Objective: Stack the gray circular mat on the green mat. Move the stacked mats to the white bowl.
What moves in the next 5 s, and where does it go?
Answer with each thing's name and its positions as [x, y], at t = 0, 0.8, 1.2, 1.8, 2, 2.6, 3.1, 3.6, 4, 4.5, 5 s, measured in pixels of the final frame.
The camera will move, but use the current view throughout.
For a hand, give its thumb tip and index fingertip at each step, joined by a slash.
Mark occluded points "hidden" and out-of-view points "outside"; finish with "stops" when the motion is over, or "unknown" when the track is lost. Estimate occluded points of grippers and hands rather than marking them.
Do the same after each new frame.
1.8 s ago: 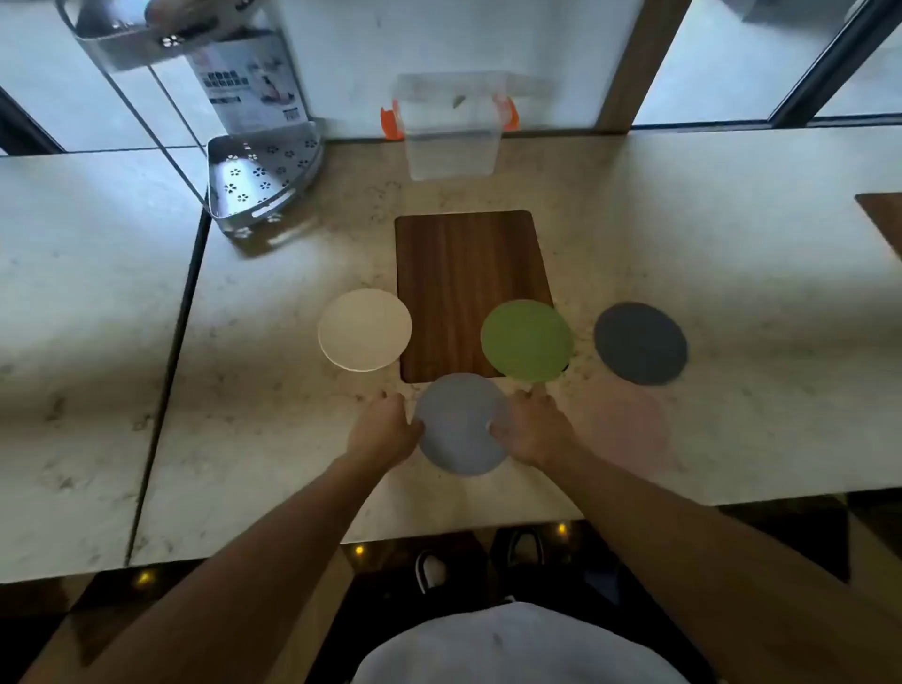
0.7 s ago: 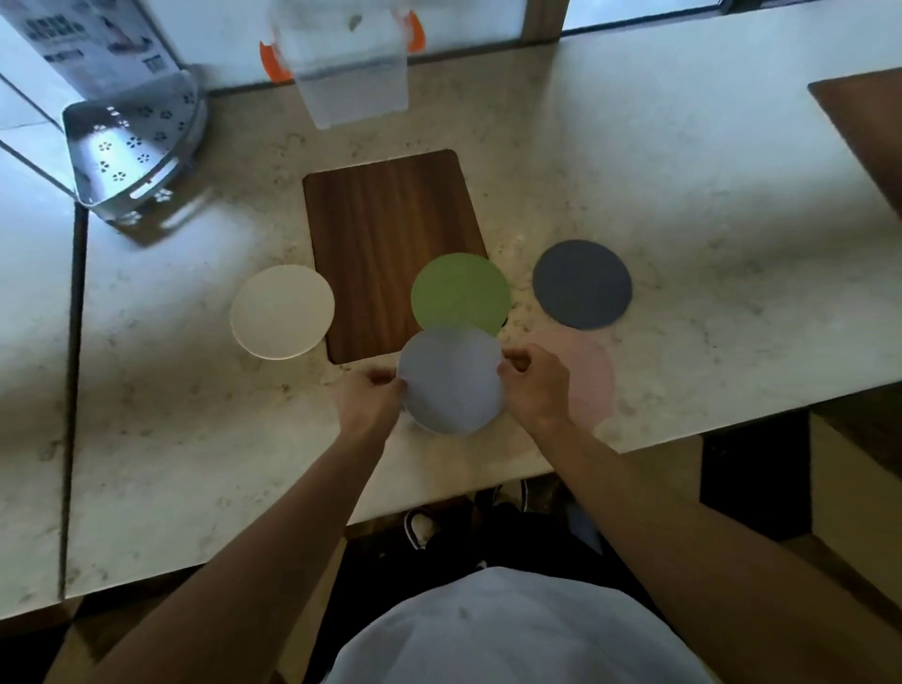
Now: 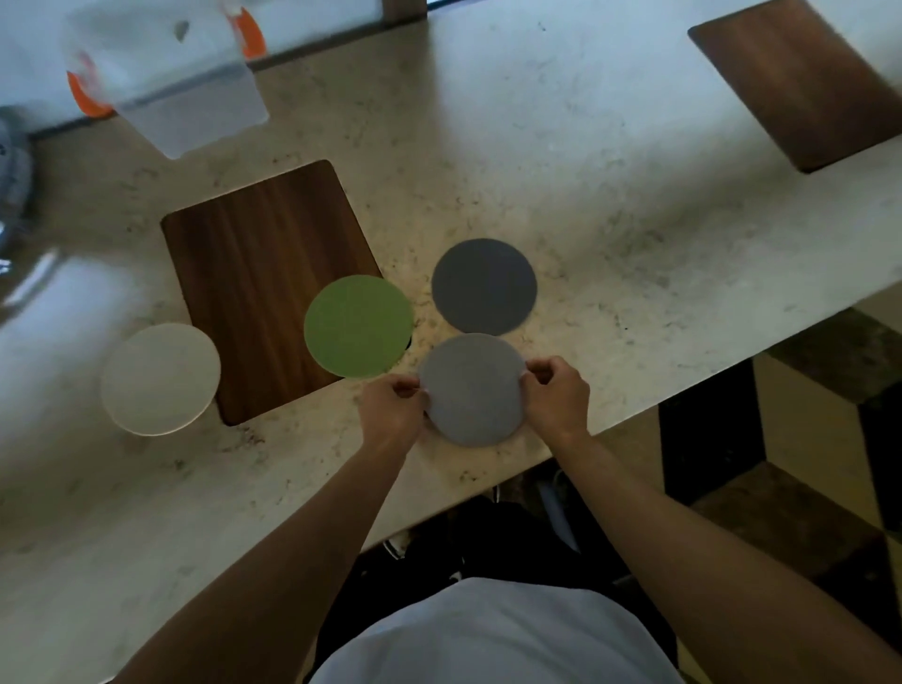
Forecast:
light gray round mat: [472, 389] [474, 391] [477, 389] [484, 311] [491, 280] [486, 276] [486, 276] [477, 279] [398, 296] [354, 325] [355, 323]
left hand: [427, 396]/[428, 387] [427, 398]/[428, 409] [428, 388]/[429, 384] [430, 313]/[434, 301] [440, 282]/[443, 270] [440, 271]/[442, 261] [442, 270]/[440, 273] [436, 267]/[436, 268] [345, 290]/[342, 285] [304, 326]/[308, 321] [305, 321]/[311, 319]
right hand: [525, 372]/[524, 368] [523, 373]/[529, 378] [523, 372]/[529, 372] [529, 293]/[533, 293] [538, 263]/[541, 263] [531, 262]/[537, 263] [532, 262]/[533, 267] [523, 265]/[520, 268] [447, 272]/[448, 270] [403, 299]/[405, 297] [402, 298]/[407, 298]

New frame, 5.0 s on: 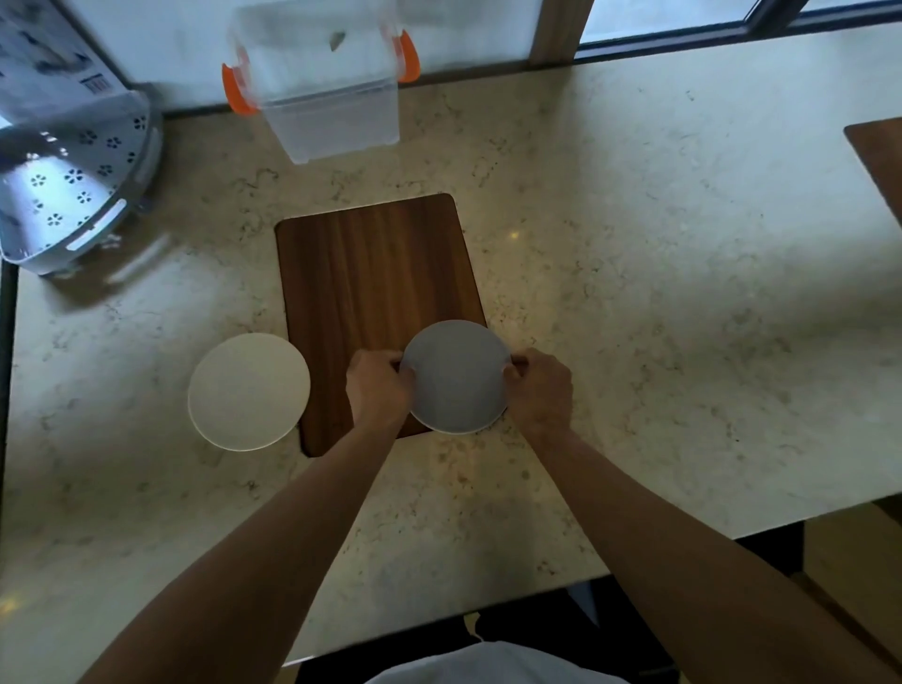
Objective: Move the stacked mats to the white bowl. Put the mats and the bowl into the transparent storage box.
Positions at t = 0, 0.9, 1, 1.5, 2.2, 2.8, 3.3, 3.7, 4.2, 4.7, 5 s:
light gray round mat: [455, 375] [423, 370] [383, 365] [258, 384] [259, 390] [263, 389] [263, 390] [279, 386] [346, 369] [364, 259] [331, 113]
left hand: [406, 364]/[411, 361] [357, 375]/[364, 372] [319, 375]/[325, 370] [181, 410]/[186, 395] [181, 412]/[190, 401] [187, 406]/[189, 411] [190, 402]/[186, 411] [215, 375]/[217, 388] [286, 354]/[286, 363] [299, 245]/[296, 240] [258, 111]/[254, 97]
right hand: [510, 360]/[512, 358] [463, 347]/[460, 368] [426, 341]/[426, 363] [291, 346]/[295, 366] [285, 356]/[296, 359] [297, 357]/[297, 380] [294, 364]/[305, 377] [307, 353]/[308, 363] [378, 339]/[373, 343] [397, 213]/[400, 219] [370, 69]/[380, 75]

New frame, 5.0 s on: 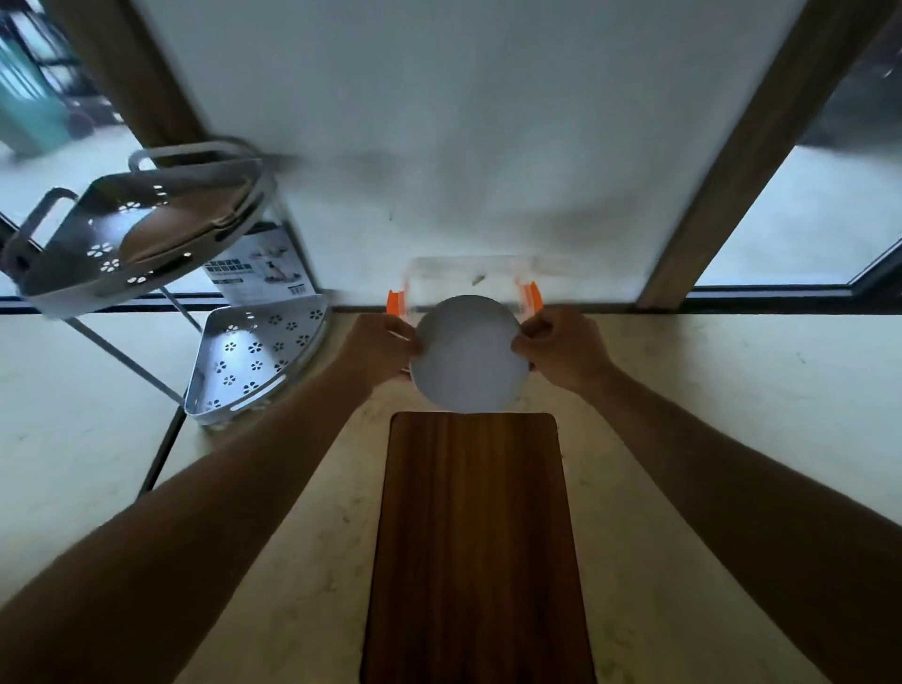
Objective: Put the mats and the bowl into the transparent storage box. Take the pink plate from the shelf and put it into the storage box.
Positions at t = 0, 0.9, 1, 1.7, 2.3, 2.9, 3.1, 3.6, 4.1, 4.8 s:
light gray round mat: [469, 354] [464, 289] [464, 292] [466, 291] [442, 285] [457, 278] stops
pink "Exquisite" plate with tab: [180, 223] [180, 223] [180, 223] [180, 223] [180, 223] [180, 223] [180, 223] [209, 217] [235, 168] [450, 338]
left hand: [418, 357]/[419, 348] [423, 275]/[428, 275] [420, 277]/[427, 278] [422, 269]/[420, 263] [352, 252]/[347, 241] [191, 258]/[173, 257] [170, 259]/[148, 234] [177, 247]/[188, 228] [194, 204]/[179, 176] [367, 301]/[377, 288]
right hand: [514, 341]/[520, 343] [502, 278]/[504, 271] [500, 280]/[503, 275] [502, 277]/[511, 268] [423, 271]/[445, 251] [232, 249]/[288, 292] [180, 241]/[220, 285] [195, 226]/[192, 237] [189, 161]/[183, 164] [452, 281]/[468, 297]

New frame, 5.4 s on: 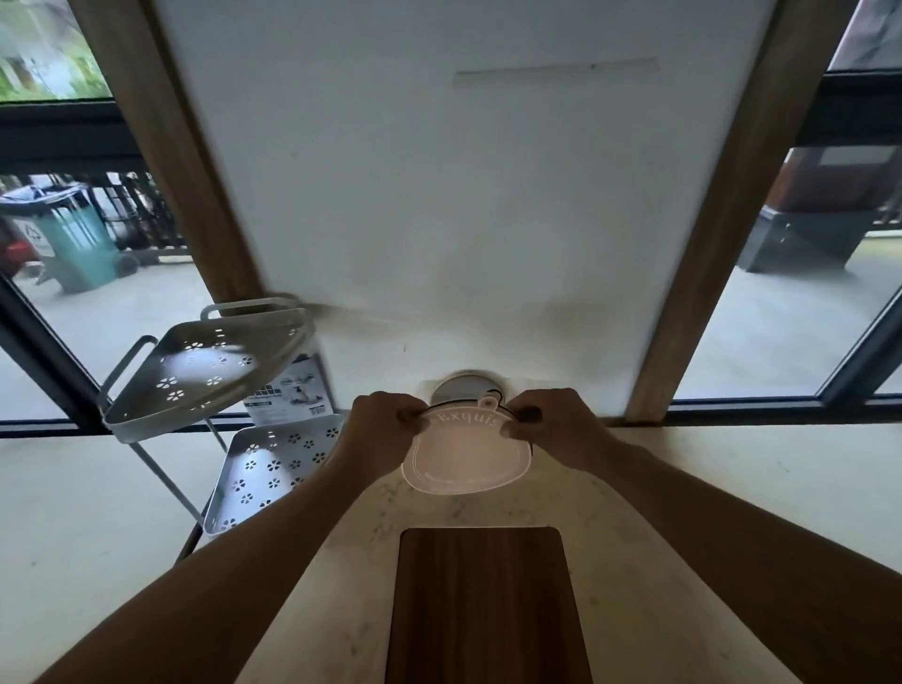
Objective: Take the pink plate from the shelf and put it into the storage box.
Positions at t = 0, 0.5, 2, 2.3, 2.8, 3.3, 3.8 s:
pink "Exquisite" plate with tab: [467, 448] [461, 396] [468, 409] stops
left hand: [421, 418]/[428, 411] [417, 375]/[418, 365] [437, 398]/[436, 382] [436, 395]/[438, 386] stops
right hand: [501, 430]/[503, 423] [494, 368]/[491, 363] [493, 394]/[491, 379] [492, 394]/[493, 385] [490, 395]/[487, 386] [491, 392]/[490, 387] [493, 391]/[495, 388]

